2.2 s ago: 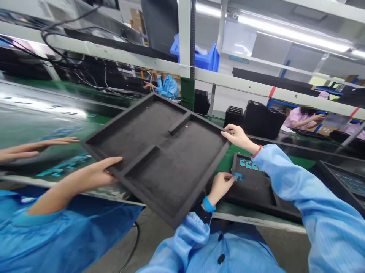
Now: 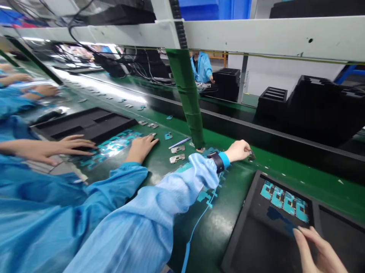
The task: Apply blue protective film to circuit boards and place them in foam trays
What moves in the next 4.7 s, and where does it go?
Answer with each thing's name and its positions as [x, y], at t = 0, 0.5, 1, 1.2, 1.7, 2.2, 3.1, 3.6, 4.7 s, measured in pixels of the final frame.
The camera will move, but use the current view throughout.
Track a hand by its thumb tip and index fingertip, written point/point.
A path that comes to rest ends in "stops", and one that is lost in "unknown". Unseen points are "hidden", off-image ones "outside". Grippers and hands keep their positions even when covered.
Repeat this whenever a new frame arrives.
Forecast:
blue protective film piece: [281, 218] [284, 210] [237, 208] [238, 211] [236, 207] stops
small circuit board: [251, 156] [244, 204] [241, 217] [242, 220] [240, 217] [240, 221] stops
left hand: [254, 152]/[252, 150] [241, 201]/[242, 193] [233, 213]/[239, 204] [233, 213]/[238, 206] [228, 211]/[234, 199] [229, 212]/[236, 202] [227, 213]/[234, 200] [227, 211]/[234, 201] [230, 211]/[234, 201]
right hand: [296, 234]/[301, 231] [300, 231]/[301, 234] [248, 210]/[250, 213] [249, 210]/[252, 212] [248, 211]/[251, 212] [247, 212]/[249, 210] stops

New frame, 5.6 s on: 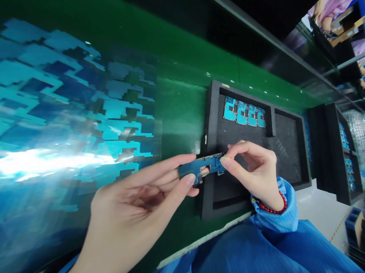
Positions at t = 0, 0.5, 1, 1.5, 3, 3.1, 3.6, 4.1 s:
blue protective film piece: [201, 168] [203, 167] [210, 168] [235, 150] [228, 134] [226, 134] stops
small circuit board: [201, 168] [203, 167] [210, 168] [235, 150] [228, 134] [226, 134] stops
left hand: [200, 172]/[194, 158] [194, 174]/[190, 160] [199, 174]/[188, 152] [186, 160]/[186, 149] [107, 133]/[114, 130] [105, 128]/[108, 124] [115, 132]/[97, 105] [112, 128]/[105, 112]
right hand: [220, 162]/[225, 165] [221, 158]/[228, 161] [225, 164]/[222, 154] [237, 141]/[233, 137] [221, 147]/[224, 130] [221, 146]/[224, 131] [220, 144]/[223, 131] [224, 136]/[229, 116]

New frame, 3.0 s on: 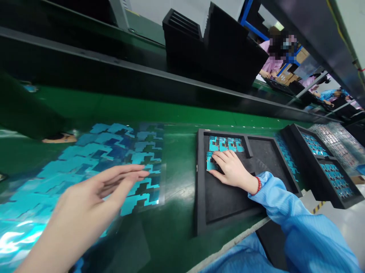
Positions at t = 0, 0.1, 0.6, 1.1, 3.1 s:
left hand: [138, 172]/[138, 172] [135, 171]/[132, 170] [140, 172]/[128, 160] [139, 170]/[132, 163] unknown
right hand: [209, 172]/[211, 160] [209, 172]/[211, 160] [210, 172]/[212, 160] [211, 164]/[213, 148] [186, 193]/[171, 197]

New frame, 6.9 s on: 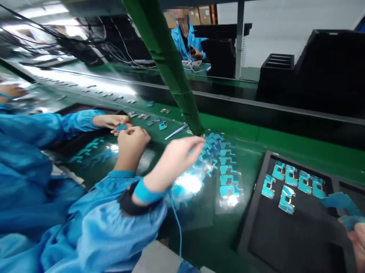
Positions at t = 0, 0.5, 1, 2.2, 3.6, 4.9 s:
blue protective film piece: hidden hidden [311, 191] [258, 202] [245, 203] [244, 202]
small circuit board: hidden hidden [211, 169] [237, 191] [243, 202] [245, 203]

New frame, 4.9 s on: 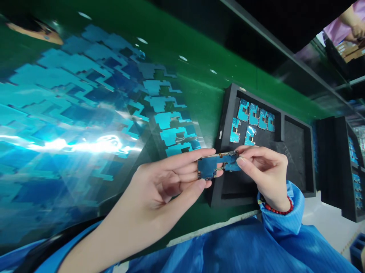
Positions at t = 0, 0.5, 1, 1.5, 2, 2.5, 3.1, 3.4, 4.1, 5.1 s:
blue protective film piece: [218, 165] [218, 164] [215, 165] [214, 165] [214, 163] [269, 144] [265, 145] [278, 142] [259, 146] [257, 142]
small circuit board: [218, 165] [218, 164] [215, 165] [214, 165] [214, 163] [269, 144] [265, 145] [278, 142] [259, 146] [257, 142]
left hand: [212, 176]/[216, 154] [217, 171]/[215, 153] [212, 165]/[210, 154] [212, 166]/[210, 155] [213, 168]/[205, 153] [206, 169]/[204, 168] [211, 169]/[206, 161] [219, 169]/[212, 166] [209, 166]/[205, 163] [93, 98]/[87, 136]
right hand: [236, 162]/[240, 160] [235, 162]/[239, 160] [233, 162]/[236, 163] [231, 160]/[236, 166] [233, 164]/[233, 157] [275, 152]/[273, 154] [270, 151]/[262, 159] [291, 145]/[285, 147] [254, 159]/[256, 135] [197, 94]/[187, 79]

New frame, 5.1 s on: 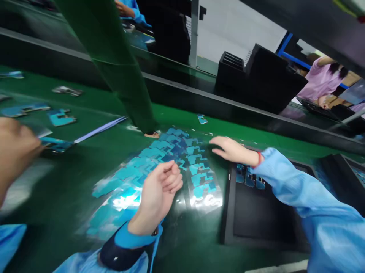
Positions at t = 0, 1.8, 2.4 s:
circuit board with blue film: [202, 119] [273, 181] hidden
right hand: [213, 150]/[208, 143] [271, 192]/[269, 177] [235, 192]/[226, 180]

